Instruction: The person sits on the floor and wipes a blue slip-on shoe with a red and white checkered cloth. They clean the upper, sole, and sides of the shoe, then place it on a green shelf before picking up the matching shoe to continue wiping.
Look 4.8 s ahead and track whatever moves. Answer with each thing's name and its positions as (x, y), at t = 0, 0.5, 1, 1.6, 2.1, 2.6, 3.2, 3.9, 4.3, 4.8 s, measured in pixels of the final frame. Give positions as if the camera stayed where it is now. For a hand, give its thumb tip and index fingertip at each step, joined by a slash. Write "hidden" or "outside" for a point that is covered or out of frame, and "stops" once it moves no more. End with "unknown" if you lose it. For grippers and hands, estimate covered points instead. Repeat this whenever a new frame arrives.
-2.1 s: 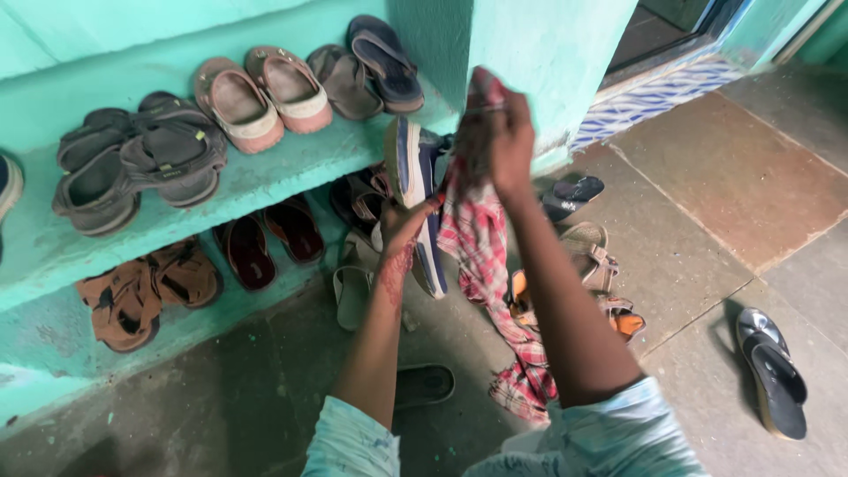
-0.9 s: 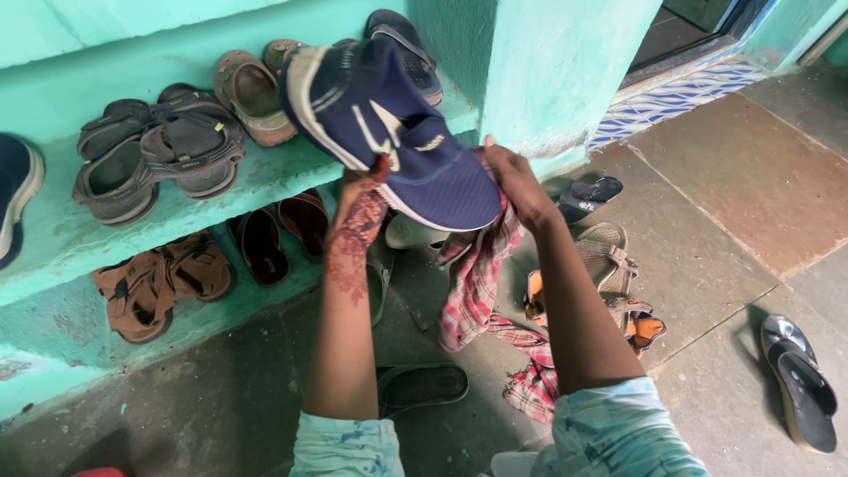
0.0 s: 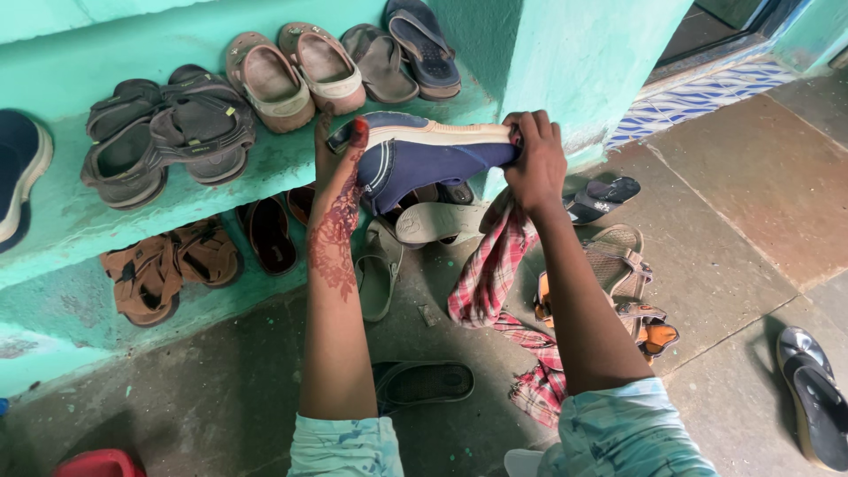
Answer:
navy blue slip-on shoe: (421, 154) (406, 134) (413, 139) (410, 142) (381, 151) (378, 147) (407, 114) (400, 107) (389, 112) (384, 122)
red and white checkered cloth: (493, 278) (477, 256) (497, 254) (487, 246) (533, 210) (488, 246) (443, 239) (454, 249) (484, 250) (481, 194)
left hand: (364, 129)/(330, 105) (363, 116)/(339, 127) (362, 118)/(338, 130) (346, 116)/(328, 132) (327, 123)/(301, 152) (325, 116)/(297, 142) (337, 117)/(324, 134) (329, 106)/(310, 119) (327, 98)/(281, 95) (318, 99)/(282, 98)
right hand: (507, 165)/(508, 125) (410, 149)/(402, 94) (498, 124)/(497, 95) (503, 124)/(505, 116) (548, 121)/(573, 104) (530, 129)/(549, 159) (401, 164)/(397, 133) (443, 164)/(436, 126) (509, 119)/(504, 110) (480, 123)/(526, 36)

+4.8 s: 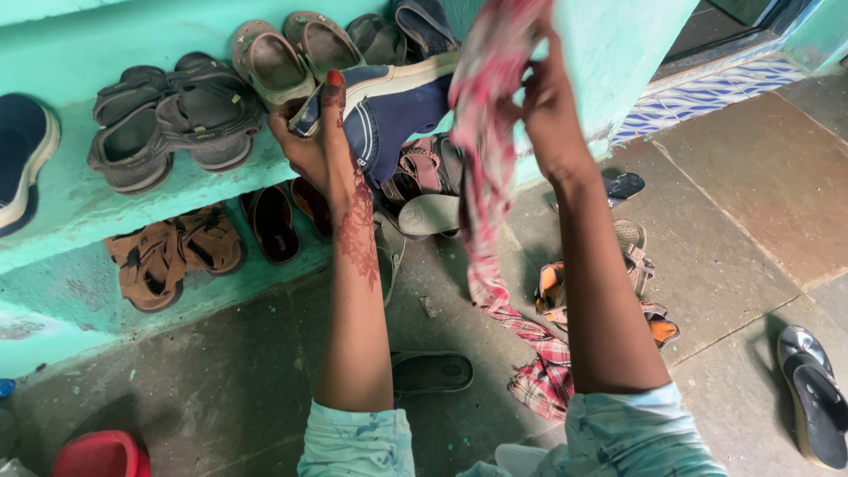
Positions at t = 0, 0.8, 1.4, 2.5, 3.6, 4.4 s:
navy blue slip-on shoe: (394, 111) (410, 121) (425, 141) (503, 181) (536, 185) (528, 182)
red and white checkered cloth: (488, 186) (490, 239) (449, 247) (499, 278) stops
left hand: (329, 86)/(292, 84) (357, 94)/(322, 107) (386, 110)/(352, 130) (487, 140)/(450, 147) (540, 150)/(492, 154) (517, 150)/(475, 147)
right hand: (489, 114)/(538, 27) (507, 90)/(491, 99) (453, 174)/(457, 125) (506, 216)/(515, 181) (544, 209)/(569, 184) (577, 204)/(574, 197)

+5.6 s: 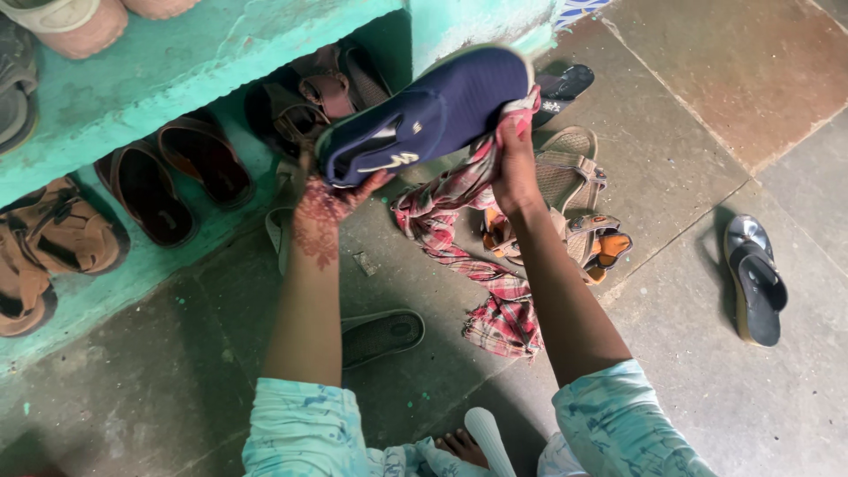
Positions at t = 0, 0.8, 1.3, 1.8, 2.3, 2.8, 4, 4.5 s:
navy blue slip-on shoe: (427, 119) (458, 173) (451, 161) (439, 161) (371, 122) (433, 151) (374, 125) (387, 145)
red and white checkered cloth: (448, 212) (491, 273) (495, 287) (482, 266) (413, 203) (487, 271) (476, 266) (471, 277)
left hand: (300, 125)/(356, 129) (452, 145)/(459, 142) (423, 114)/(441, 97) (414, 99)/(428, 76) (314, 88)/(368, 74) (381, 81)/(413, 69) (311, 55)/(362, 44) (316, 60)/(371, 46)
right hand: (518, 116)/(502, 112) (546, 93)/(520, 98) (477, 105)/(463, 95) (434, 105)/(449, 54) (385, 185)/(356, 144) (424, 74)/(440, 15) (419, 150)/(403, 108) (406, 119)/(398, 67)

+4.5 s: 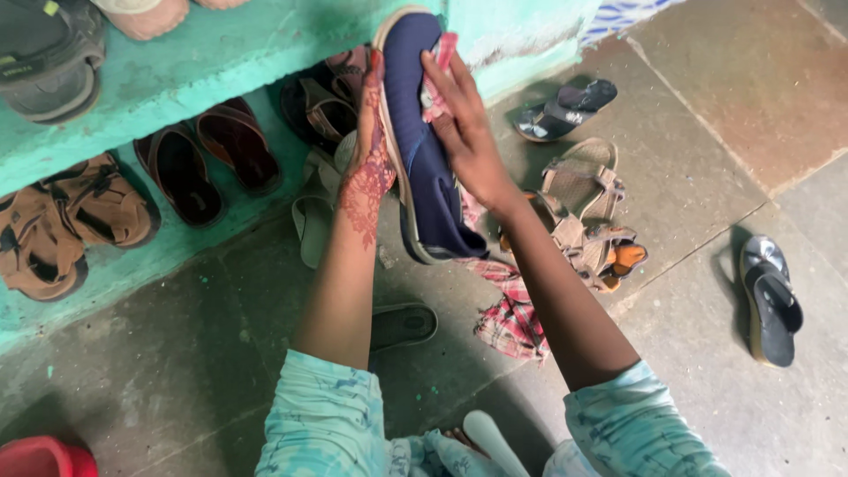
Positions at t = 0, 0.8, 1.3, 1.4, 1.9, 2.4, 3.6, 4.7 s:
navy blue slip-on shoe: (419, 139) (407, 165) (414, 237) (418, 233) (420, 234) (421, 239) (418, 236) (418, 230)
red and white checkered cloth: (490, 272) (485, 244) (587, 243) (530, 269) (531, 253) (530, 257) (523, 259) (532, 268)
left hand: (361, 53)/(411, 44) (404, 177)/(393, 171) (427, 235)/(384, 209) (438, 251)/(392, 209) (444, 280)/(397, 216) (445, 282)/(399, 218) (437, 281)/(399, 219) (444, 271)/(397, 213)
right hand: (441, 114)/(438, 65) (565, 158)/(562, 168) (593, 176)/(595, 174) (535, 194)/(538, 191) (437, 238)/(429, 216) (430, 234)/(420, 210) (422, 240)/(408, 217) (437, 216)/(457, 229)

